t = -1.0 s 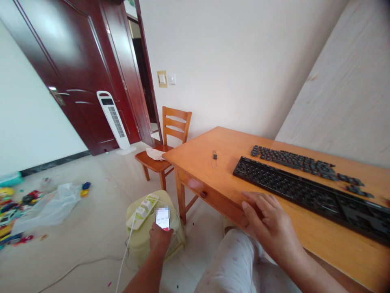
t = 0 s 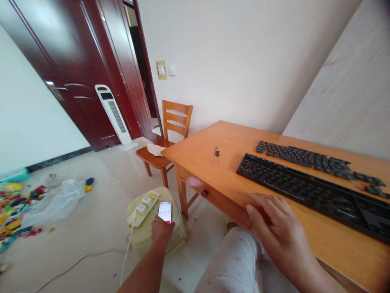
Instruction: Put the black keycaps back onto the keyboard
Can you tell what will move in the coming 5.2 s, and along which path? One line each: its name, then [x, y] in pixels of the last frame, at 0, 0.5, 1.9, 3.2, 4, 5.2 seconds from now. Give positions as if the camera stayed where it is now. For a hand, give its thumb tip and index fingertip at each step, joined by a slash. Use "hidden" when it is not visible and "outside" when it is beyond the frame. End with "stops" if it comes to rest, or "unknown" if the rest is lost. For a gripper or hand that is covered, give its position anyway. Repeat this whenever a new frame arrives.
left hand: [172, 223]/[160, 217] [172, 223]/[161, 217] [168, 223]/[156, 216] [171, 219]/[155, 214] [187, 233]/[182, 221] [249, 114]/[245, 119]
right hand: [250, 213]/[247, 198] [251, 213]/[247, 198] [250, 213]/[247, 197] [250, 213]/[248, 197] [252, 214]/[249, 199] [362, 202]/[347, 198]

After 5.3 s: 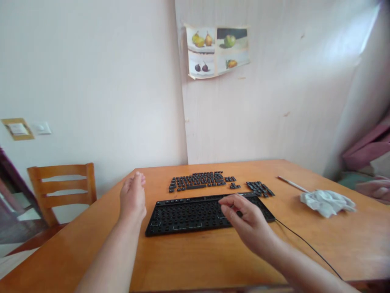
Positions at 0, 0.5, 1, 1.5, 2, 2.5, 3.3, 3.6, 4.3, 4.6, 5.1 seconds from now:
left hand: [139, 173]/[143, 176] [149, 180]/[157, 185] [151, 181]/[163, 185] [153, 180]/[165, 186] [155, 179]/[165, 186] [158, 179]/[168, 189] stops
right hand: [225, 207]/[221, 207] [258, 189]/[260, 196] [258, 196]/[258, 200] [259, 197]/[259, 199] [251, 184]/[253, 189] [207, 172]/[206, 174] [194, 173]/[194, 173] [195, 174]/[194, 174] [195, 174]/[194, 175] [195, 174]/[195, 174] [193, 172]/[194, 173]

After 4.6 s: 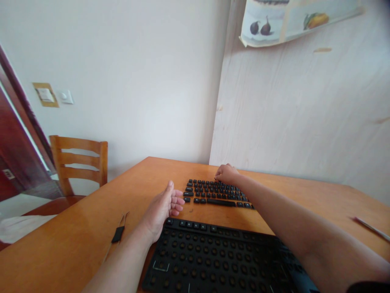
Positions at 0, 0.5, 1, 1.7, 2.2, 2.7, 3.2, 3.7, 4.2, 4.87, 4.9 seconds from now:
black keycap: [216, 180] [218, 179] [227, 207] [223, 227] [222, 228] stops
right hand: [216, 179]/[217, 179] [219, 179]/[219, 181] [230, 207]/[228, 207] [227, 227]/[224, 229] [226, 228]/[224, 232] [225, 228]/[223, 232] [225, 228]/[223, 233] [223, 229]/[224, 234] [223, 229]/[224, 234] [223, 229]/[226, 236] [223, 229]/[226, 237]

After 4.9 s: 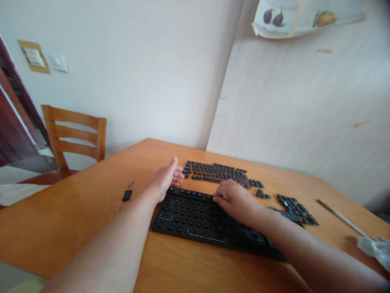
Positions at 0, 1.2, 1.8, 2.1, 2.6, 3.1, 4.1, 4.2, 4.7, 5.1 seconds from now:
right hand: [215, 198]/[217, 204] [221, 201]/[215, 204] [224, 197]/[219, 204] [234, 190]/[228, 192] [238, 186]/[234, 189] [241, 167]/[237, 172] [218, 163]/[216, 164] stops

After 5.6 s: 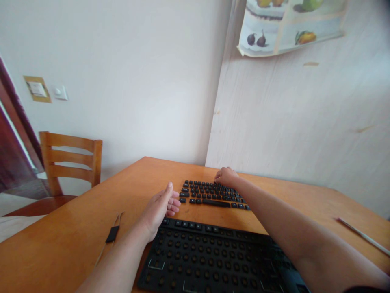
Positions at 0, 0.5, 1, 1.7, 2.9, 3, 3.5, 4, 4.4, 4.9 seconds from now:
black keycap: [215, 182] [215, 182] [216, 178] [268, 187] [225, 224] [225, 225] [224, 227] [223, 228] stops
left hand: [172, 186]/[179, 197] [173, 187]/[179, 197] [172, 186]/[179, 197] [173, 181]/[176, 189] [213, 217]/[212, 225] [212, 220]/[212, 227] stops
right hand: [217, 181]/[216, 181] [217, 182]/[216, 181] [217, 178]/[218, 179] [270, 186]/[267, 187] [229, 223]/[226, 224] [229, 224]/[225, 226] [228, 227]/[225, 230] [228, 228]/[225, 232] stops

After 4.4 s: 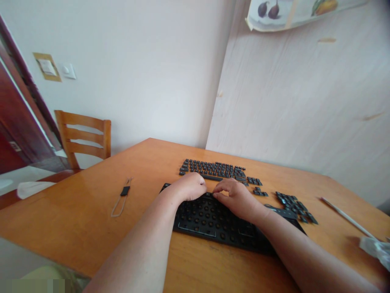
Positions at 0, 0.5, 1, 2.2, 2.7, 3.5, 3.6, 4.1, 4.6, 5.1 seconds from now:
left hand: [203, 190]/[203, 197] [204, 190]/[204, 196] [204, 190]/[204, 196] [203, 190]/[204, 196] [203, 190]/[202, 197] [211, 194]/[204, 196] [211, 193]/[204, 195] [211, 194]/[204, 196] [212, 187]/[203, 195] [208, 185]/[204, 194]
right hand: [216, 195]/[214, 198] [216, 195]/[213, 199] [215, 196]/[214, 200] [216, 196]/[216, 201] [220, 192]/[218, 199] [229, 198]/[230, 206] [229, 198]/[230, 206] [229, 197]/[229, 205] [228, 195]/[231, 204] [237, 163]/[236, 170]

